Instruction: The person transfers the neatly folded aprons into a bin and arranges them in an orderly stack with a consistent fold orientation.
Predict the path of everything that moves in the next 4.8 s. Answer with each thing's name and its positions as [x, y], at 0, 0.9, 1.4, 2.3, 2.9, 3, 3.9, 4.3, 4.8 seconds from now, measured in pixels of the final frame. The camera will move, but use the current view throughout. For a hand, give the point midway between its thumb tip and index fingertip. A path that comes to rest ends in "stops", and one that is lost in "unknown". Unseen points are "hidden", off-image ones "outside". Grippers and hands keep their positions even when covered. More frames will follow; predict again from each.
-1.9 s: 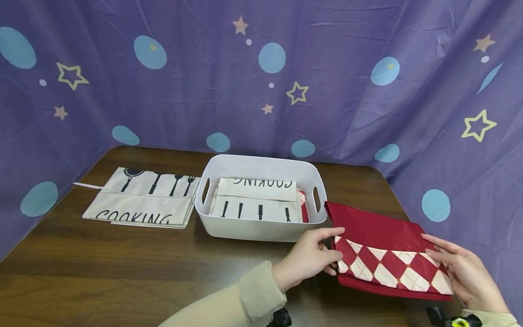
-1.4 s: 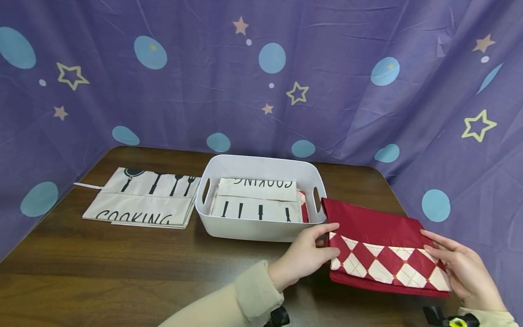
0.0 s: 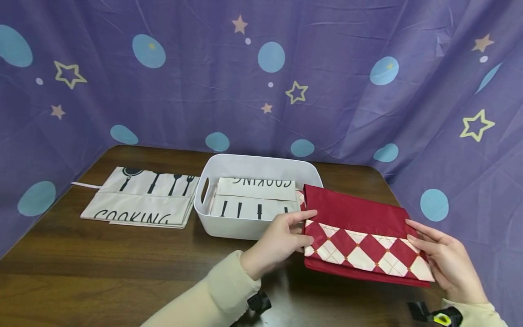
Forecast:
red apron with diamond pattern: [362, 235] [348, 229] [338, 223] [315, 216] [304, 210] [301, 210] [285, 202] [282, 197] [280, 192]
left hand: [312, 225] [295, 219] [285, 215] [261, 210] [250, 204] [247, 204] [233, 195] [228, 189] [226, 183]
right hand: [401, 227] [387, 219] [378, 214] [356, 205] [345, 200] [343, 199] [325, 195] [323, 189] [320, 185]

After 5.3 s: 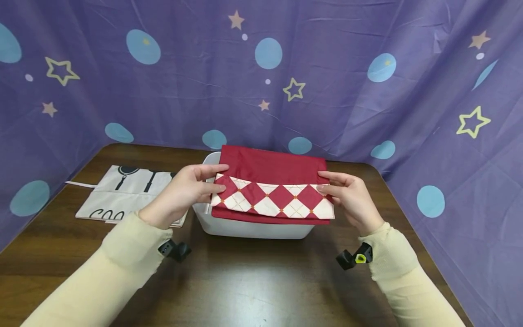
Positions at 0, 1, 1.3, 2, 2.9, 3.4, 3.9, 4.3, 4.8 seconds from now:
red apron with diamond pattern: [273, 185] [267, 180] [267, 178] [264, 181] [261, 186] [257, 198] stops
left hand: [221, 176] [215, 160] [215, 160] [212, 162] [207, 164] [206, 164] [203, 161] [198, 161] [196, 167]
right hand: [313, 179] [310, 168] [309, 167] [304, 169] [303, 173] [303, 175] [299, 171] [291, 169] [274, 176]

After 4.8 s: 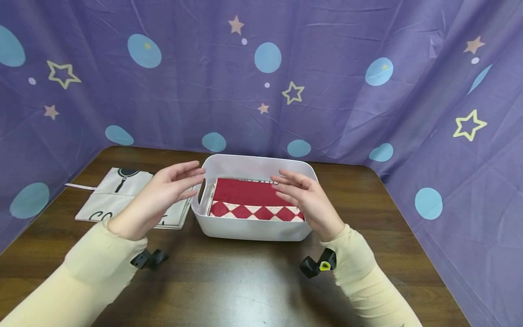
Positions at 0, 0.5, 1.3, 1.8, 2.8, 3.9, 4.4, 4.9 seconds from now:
left hand: [196, 169] [189, 178] [175, 189] [165, 192] [148, 185] [159, 195] [153, 204] [152, 212]
right hand: [273, 178] [260, 187] [234, 210] [215, 233] [198, 249] [190, 253] stops

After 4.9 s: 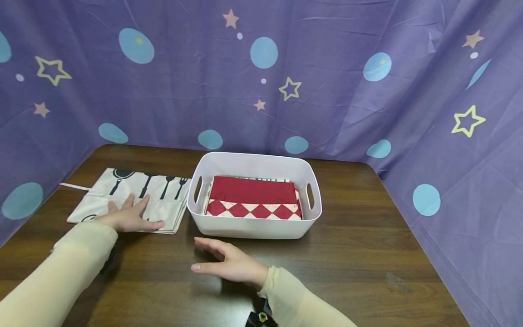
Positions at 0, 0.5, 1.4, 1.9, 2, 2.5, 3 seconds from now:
white apron with cooking print: [132, 200] [129, 209] [125, 226] [123, 234] [123, 235] [123, 242] [122, 243]
left hand: [148, 211] [147, 220] [146, 238] [146, 247] [146, 248] [148, 252] [127, 234]
right hand: [188, 253] [189, 250] [183, 249] [180, 246] [180, 246] [180, 245] [184, 242]

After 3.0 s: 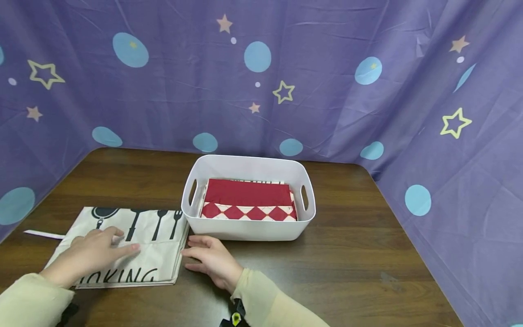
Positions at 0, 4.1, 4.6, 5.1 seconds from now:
white apron with cooking print: [115, 246] [100, 253] [96, 242] [100, 232]
right hand: [179, 245] [156, 242] [155, 232] [159, 222]

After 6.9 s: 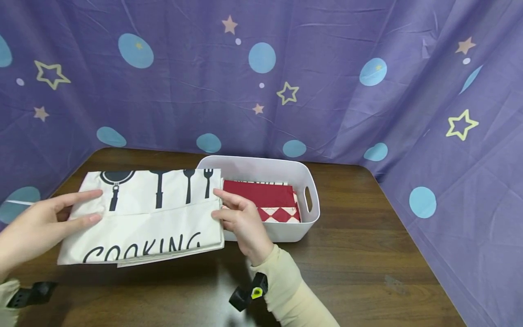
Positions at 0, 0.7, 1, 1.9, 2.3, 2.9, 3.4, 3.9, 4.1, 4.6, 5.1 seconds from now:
white apron with cooking print: [147, 215] [158, 214] [168, 211] [185, 202] [194, 199] [207, 196] [217, 195] [227, 193] [231, 190] [242, 183] [246, 181]
left hand: [96, 204] [105, 200] [109, 198] [125, 189] [133, 186] [147, 182] [160, 181] [173, 179] [179, 175] [189, 169] [195, 166]
right hand: [207, 200] [220, 198] [230, 197] [246, 193] [253, 192] [264, 192] [272, 190] [279, 187] [283, 185] [289, 179] [291, 176]

